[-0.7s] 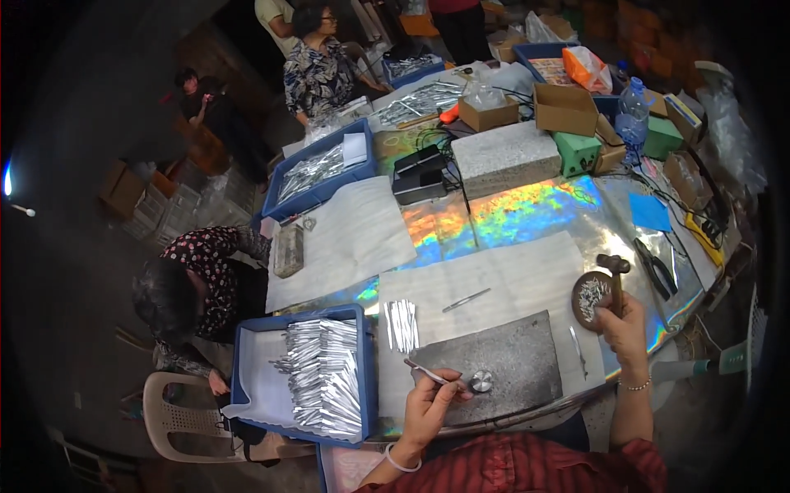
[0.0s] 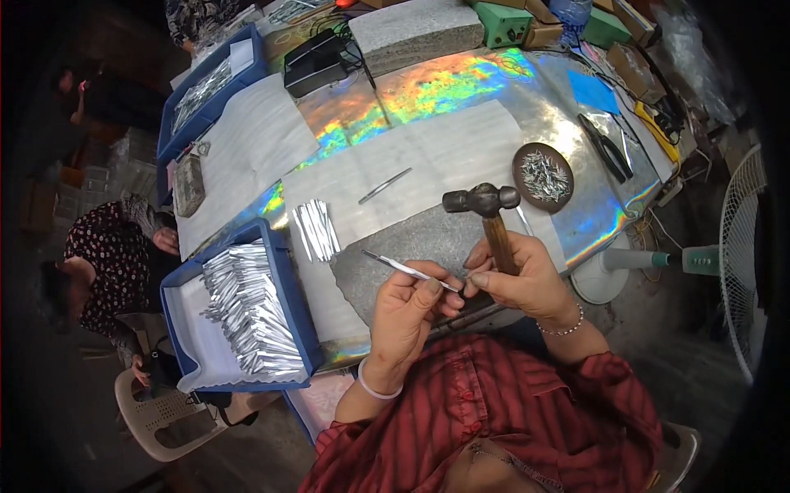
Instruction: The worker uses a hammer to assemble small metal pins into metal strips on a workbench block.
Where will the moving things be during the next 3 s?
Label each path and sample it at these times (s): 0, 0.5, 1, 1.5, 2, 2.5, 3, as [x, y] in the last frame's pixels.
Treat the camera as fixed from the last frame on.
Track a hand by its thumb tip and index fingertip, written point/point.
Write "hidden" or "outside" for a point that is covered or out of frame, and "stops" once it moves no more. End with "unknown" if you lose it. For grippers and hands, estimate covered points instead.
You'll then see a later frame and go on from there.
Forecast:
ball-peen hammer with wooden handle: [490, 219] [490, 217] [487, 225] [476, 251] [479, 228] [416, 261] [452, 252]
slim silver metal strip: [409, 270] [406, 267] [418, 273] [410, 275] [349, 287] [351, 290] [378, 282]
small metal pin: [467, 275] [450, 275] [451, 282] hidden hidden hidden hidden
left hand: [433, 282]/[440, 272] [418, 276]/[429, 268] [422, 281]/[436, 273] [422, 273]/[435, 265] [357, 294]/[365, 284] [370, 295]/[372, 288] [404, 282]/[407, 281]
right hand: [480, 275]/[474, 263] [468, 276]/[467, 270] [463, 276]/[463, 274] [456, 284]/[462, 264] [477, 267]/[477, 243] [433, 292]/[429, 260] [454, 284]/[455, 269]

